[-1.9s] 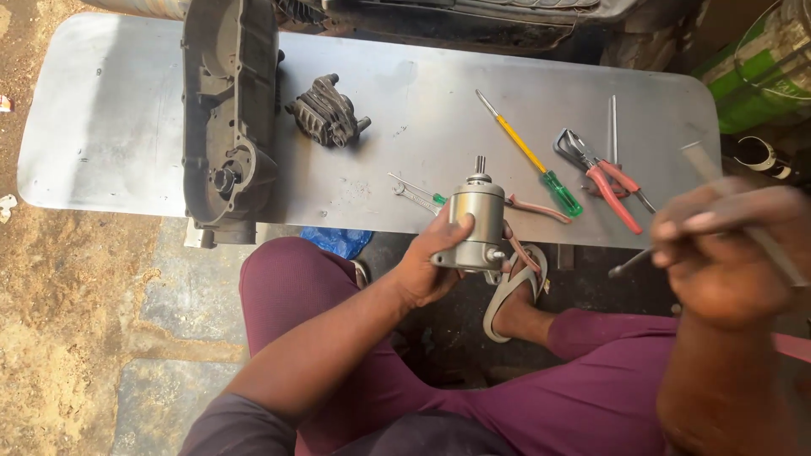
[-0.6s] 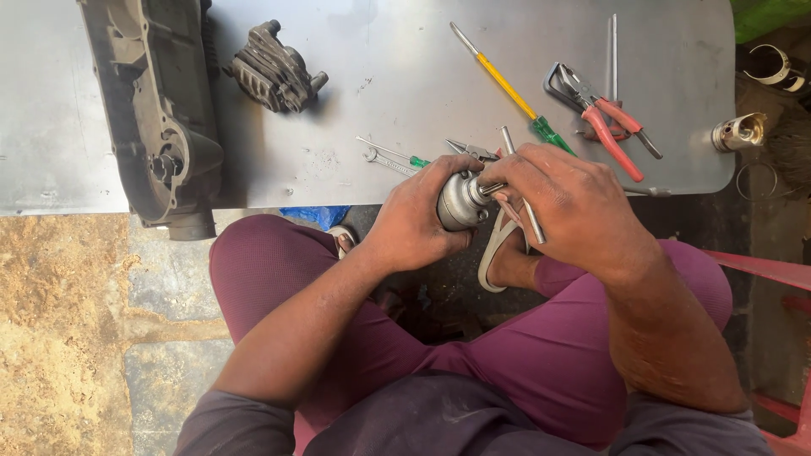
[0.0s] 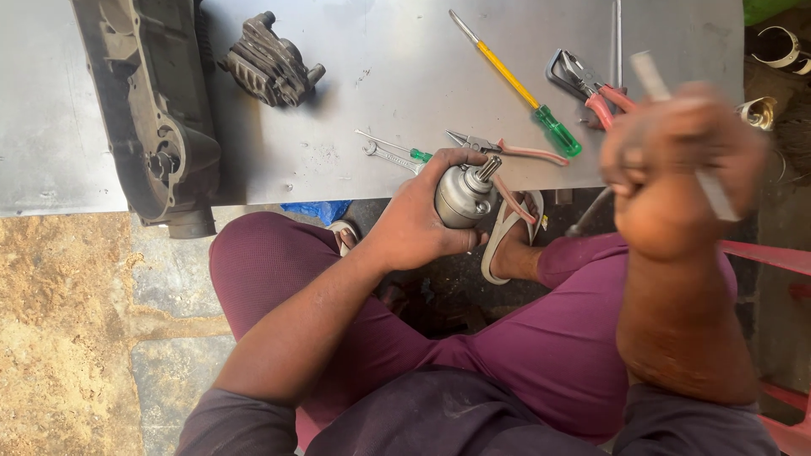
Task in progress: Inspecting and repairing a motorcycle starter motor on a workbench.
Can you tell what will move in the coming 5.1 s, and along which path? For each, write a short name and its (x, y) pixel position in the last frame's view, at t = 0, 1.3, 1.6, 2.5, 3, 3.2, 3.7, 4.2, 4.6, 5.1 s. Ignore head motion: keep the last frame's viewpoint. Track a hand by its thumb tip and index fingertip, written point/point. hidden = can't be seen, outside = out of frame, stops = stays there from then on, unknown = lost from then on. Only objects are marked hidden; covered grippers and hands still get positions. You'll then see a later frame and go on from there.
silver starter motor: (464, 196) (464, 248) (458, 231) (447, 207) (444, 209) (449, 216) (443, 218) (427, 211) (431, 203) (433, 207)
T-handle socket wrench: (615, 190) (605, 179) (587, 150) (573, 144) (566, 141) (566, 148) (537, 162) (503, 184) (507, 178) (597, 193)
pink-handled needle-nose pliers: (489, 151) (489, 151) (489, 151) (489, 151) (489, 151) (489, 151) (489, 151) (489, 151) (459, 181) (481, 174)
left hand: (479, 242)/(479, 162) (457, 294)/(496, 230) (461, 275)/(482, 214) (460, 246)/(454, 180) (451, 249)/(453, 186) (458, 255)/(456, 194) (452, 247)/(442, 198) (430, 233)/(421, 184) (430, 226)/(422, 181) (452, 231)/(426, 181)
right hand: (690, 121)/(654, 172) (786, 77)/(728, 81) (742, 46)/(687, 62) unknown

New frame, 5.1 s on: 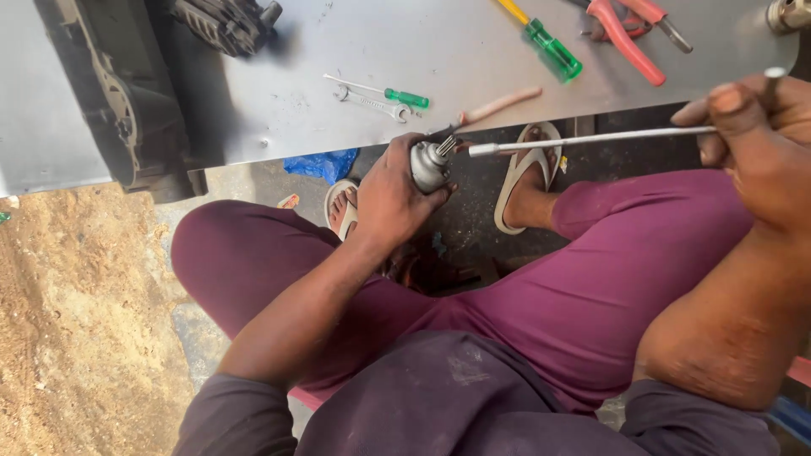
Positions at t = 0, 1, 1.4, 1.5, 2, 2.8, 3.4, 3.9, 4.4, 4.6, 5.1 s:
silver starter motor: (428, 166) (432, 171) (388, 133) (393, 138) (424, 159) (431, 171) (470, 202) (484, 190) (484, 195) (491, 201) (474, 206)
T-handle socket wrench: (615, 136) (573, 153) (501, 133) (502, 134) (529, 144) (511, 168) (593, 174) (596, 153) (600, 156) (608, 165) (595, 172)
pink-handled needle-nose pliers: (459, 124) (419, 166) (403, 182) stops
left hand: (451, 190)/(419, 136) (434, 187)/(440, 129) (384, 129)/(381, 89) (384, 133)/(384, 92) (407, 154)/(425, 113) (418, 175)/(443, 141) (457, 235)/(486, 174) (472, 197)/(515, 143) (467, 221)/(497, 167) (471, 231)/(507, 175) (458, 238)/(509, 176)
right hand: (701, 99)/(683, 126) (630, 170)/(636, 166) (569, 156)/(592, 132) (559, 156)/(573, 135) (576, 165)/(579, 154) (547, 169)/(548, 191) (656, 201)/(661, 177) (639, 160)/(638, 164) (663, 177)/(674, 153) (664, 183)/(672, 159) (648, 202)/(657, 181)

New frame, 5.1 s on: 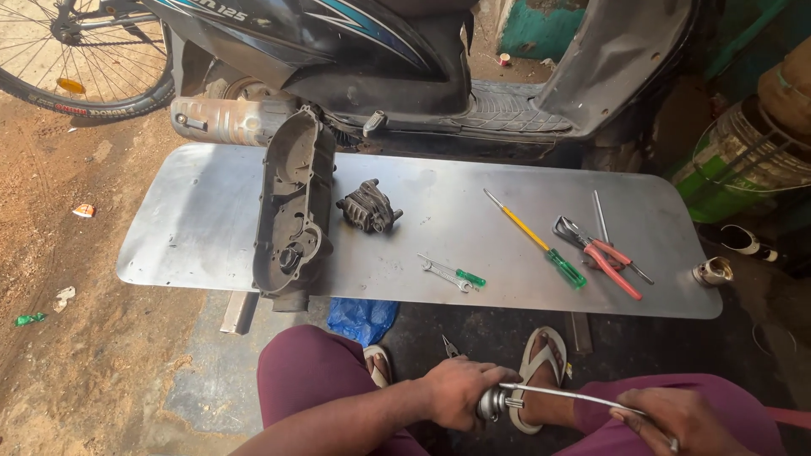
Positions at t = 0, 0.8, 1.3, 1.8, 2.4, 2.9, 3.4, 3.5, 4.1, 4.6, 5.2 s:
silver starter motor: (490, 403) (486, 402) (478, 381) (480, 384) (481, 400) (482, 413) (489, 416) (491, 417) (488, 441) (493, 433) (456, 346)
T-handle socket wrench: (577, 395) (563, 406) (562, 377) (567, 386) (575, 399) (573, 406) (570, 404) (567, 407) (550, 419) (557, 399) (497, 291)
left hand: (477, 432)/(516, 381) (470, 422)/(505, 372) (467, 406)/(497, 337) (480, 419)/(498, 340) (481, 445)/(508, 362) (480, 454)/(509, 373) (486, 455)/(516, 379) (487, 455)/(515, 380) outside/(500, 398) outside/(507, 397) (480, 375)/(456, 309)
right hand: (621, 424)/(623, 407) (597, 429)/(599, 438) (609, 404)/(607, 402) unknown

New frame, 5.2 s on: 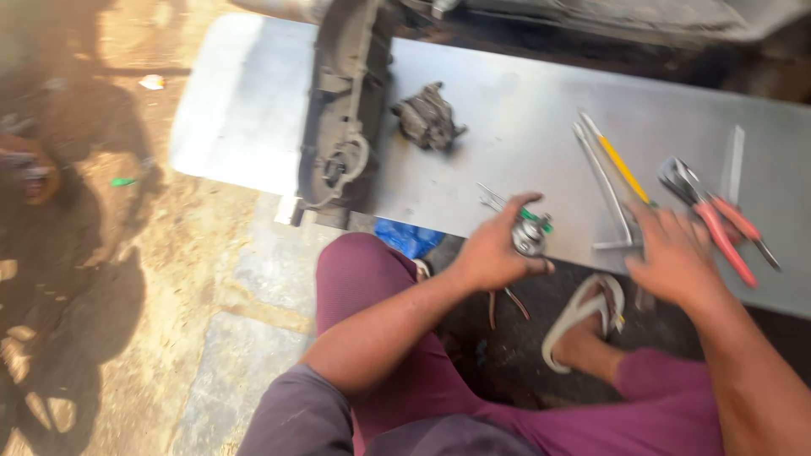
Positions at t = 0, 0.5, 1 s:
silver starter motor: (527, 236) (562, 270) (575, 277)
left hand: (549, 271)/(536, 193) (568, 307)/(582, 221) (579, 313)/(605, 232)
right hand: (635, 251)/(633, 203) (580, 255)/(594, 250) (588, 263)/(604, 272)

